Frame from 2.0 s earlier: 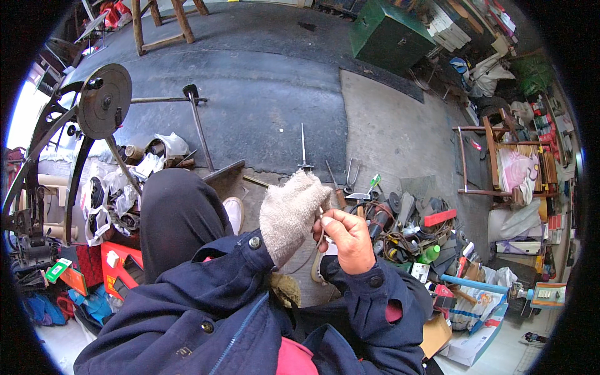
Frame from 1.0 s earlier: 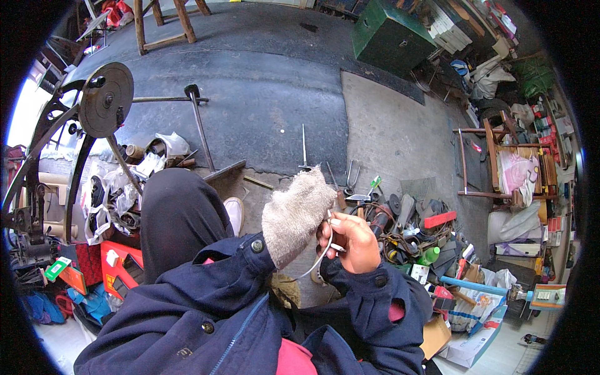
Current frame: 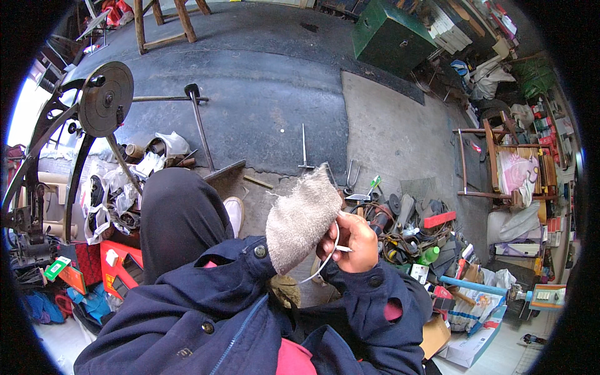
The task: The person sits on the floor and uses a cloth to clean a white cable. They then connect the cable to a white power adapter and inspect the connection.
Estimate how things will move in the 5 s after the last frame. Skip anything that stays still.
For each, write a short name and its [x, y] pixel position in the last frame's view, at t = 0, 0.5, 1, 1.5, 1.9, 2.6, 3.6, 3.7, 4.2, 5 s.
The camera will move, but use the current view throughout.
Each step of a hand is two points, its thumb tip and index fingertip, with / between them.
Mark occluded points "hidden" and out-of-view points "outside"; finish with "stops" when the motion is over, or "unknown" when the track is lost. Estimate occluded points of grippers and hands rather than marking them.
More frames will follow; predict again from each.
beige terry cloth: [300, 217] [299, 219] [298, 219] [291, 217] [293, 220] [291, 219] [298, 218] [295, 220] [294, 219] [288, 216]
left hand: [333, 204]/[335, 218] [330, 205]/[333, 214] [330, 201]/[332, 216] [325, 198]/[322, 196] [318, 217]/[326, 200] [320, 197]/[319, 201] [331, 200]/[332, 201] [326, 199]/[327, 206] [327, 201]/[327, 206] [318, 204]/[321, 199]
right hand: [343, 210]/[331, 233] [340, 212]/[328, 234] [339, 211]/[327, 234] [332, 214]/[324, 234] [339, 215]/[332, 237] [333, 213]/[320, 232] [335, 211]/[322, 226] [330, 214]/[319, 230] stops

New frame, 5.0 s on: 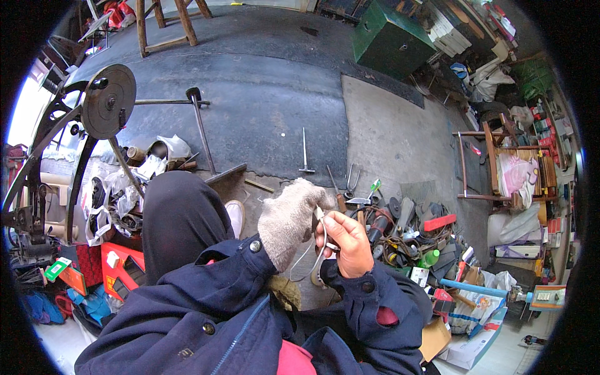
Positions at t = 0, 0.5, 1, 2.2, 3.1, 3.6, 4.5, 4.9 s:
white cable: [323, 246] [319, 244] [310, 241] [311, 242] [318, 239] [325, 248] [336, 230] [333, 244]
left hand: [319, 207]/[321, 203] [326, 224]/[328, 211] [314, 224]/[321, 204] [314, 211]/[318, 195] [322, 227]/[315, 209] [319, 229]/[329, 209] [315, 222]/[318, 207] [324, 226]/[319, 222]
right hand: [327, 218]/[319, 230] [326, 220]/[318, 226] [324, 224]/[320, 228] [322, 225]/[316, 227] [323, 222]/[324, 226] [326, 223]/[328, 223] [348, 210]/[339, 207] [333, 223]/[322, 203]

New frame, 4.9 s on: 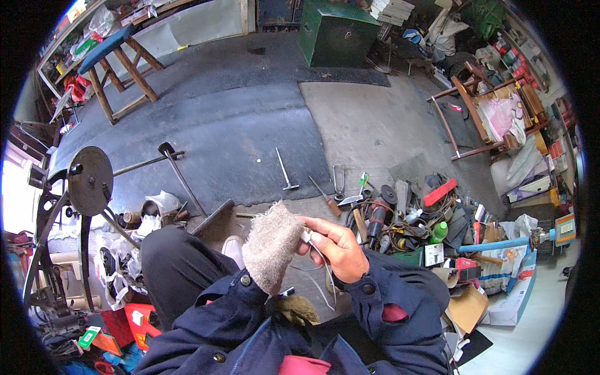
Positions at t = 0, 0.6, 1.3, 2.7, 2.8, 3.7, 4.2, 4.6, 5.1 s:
white cable: [320, 255] [314, 245] [354, 203] [312, 251] [312, 252] [313, 252] [306, 238] stops
left hand: [307, 241]/[301, 238] [307, 248]/[309, 240] [304, 244]/[304, 229] [309, 255]/[312, 242] [306, 250]/[311, 237] [307, 239]/[306, 225] [302, 229]/[293, 209] [303, 219]/[303, 214] [302, 237]/[296, 216]
right hand: [312, 235]/[297, 219] [317, 225]/[310, 216] [311, 243]/[307, 209] [318, 239]/[314, 207] [318, 238]/[314, 207] [320, 238]/[312, 210] stops

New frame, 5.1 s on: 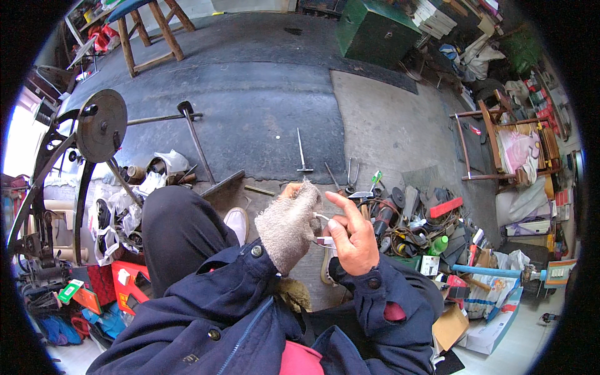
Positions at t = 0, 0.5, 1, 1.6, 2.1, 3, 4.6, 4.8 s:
beige terry cloth: [288, 226] [286, 225] [273, 218] [321, 206] [286, 207] [291, 208] [283, 209] [295, 208]
white cable: [323, 219] [323, 216] [302, 235] [343, 257] [316, 225] [337, 201] [331, 267] [327, 271]
left hand: [317, 220]/[315, 198] [309, 209]/[315, 194] [288, 193]/[295, 182] [303, 208]/[289, 190] [310, 204]/[322, 192] [326, 218]/[320, 187] [300, 196]/[320, 190] [314, 195]/[299, 178]
right hand: [334, 224]/[331, 196] [332, 222]/[326, 202] [284, 254]/[292, 229] [353, 200]/[350, 197] [299, 232]/[293, 222] [319, 204]/[319, 200] [332, 199]/[315, 210] [321, 205]/[310, 232]

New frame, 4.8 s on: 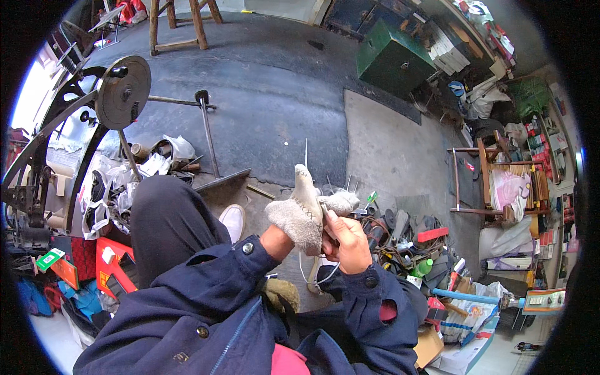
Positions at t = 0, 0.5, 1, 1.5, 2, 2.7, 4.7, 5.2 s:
beige terry cloth: [303, 212] [277, 195] [298, 225] [287, 215] [293, 222] [278, 210] [287, 212] [290, 215]
white cable: [330, 273] [310, 220] [332, 217] [321, 211] [325, 213] [323, 212] [311, 202] [311, 200]
left hand: [324, 202]/[311, 184] [266, 177]/[287, 170] [327, 220]/[335, 213] [317, 211]/[312, 189] [319, 226]/[326, 208] [303, 210]/[299, 191] [298, 208]/[314, 203] [298, 208]/[322, 203]
right hand: [333, 210]/[318, 235] [325, 220]/[315, 214] [325, 218]/[322, 206] [317, 215]/[315, 207] [318, 214]/[320, 207] [322, 214]/[322, 212] [319, 226]/[322, 219] [321, 224]/[321, 221]

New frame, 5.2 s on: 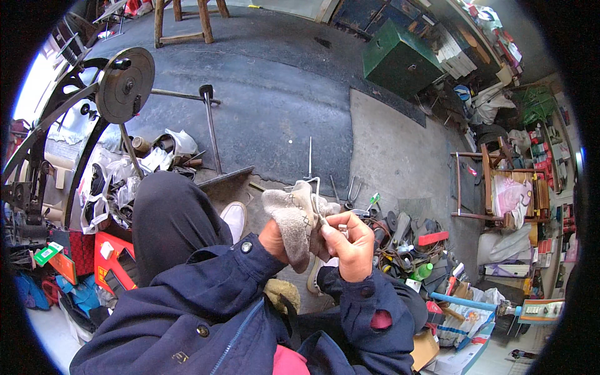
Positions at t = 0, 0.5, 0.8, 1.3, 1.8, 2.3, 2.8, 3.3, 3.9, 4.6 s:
beige terry cloth: [295, 217] [296, 219] [296, 221] [286, 215] [298, 220] [297, 218] [301, 221] [287, 204] [274, 193] [290, 211]
white cable: [317, 202] [320, 203] [318, 204] [312, 200] [323, 212] [312, 211] [319, 204] [305, 204] [292, 195] [307, 213]
left hand: [304, 210]/[328, 205] [309, 206]/[330, 209] [305, 207]/[333, 212] [312, 208]/[309, 208] [325, 216]/[328, 213] [319, 219]/[330, 205] [328, 218]/[335, 210] [298, 189]/[320, 190] [299, 194]/[304, 177] [321, 215]/[328, 198]
right hand: [326, 228]/[326, 224] [322, 228]/[324, 225] [323, 231]/[324, 227] [310, 228]/[313, 228] [322, 230]/[322, 231] [316, 232]/[314, 236] [319, 227]/[317, 238] [314, 233]/[310, 240] [305, 246]/[304, 249] [312, 242]/[313, 249]

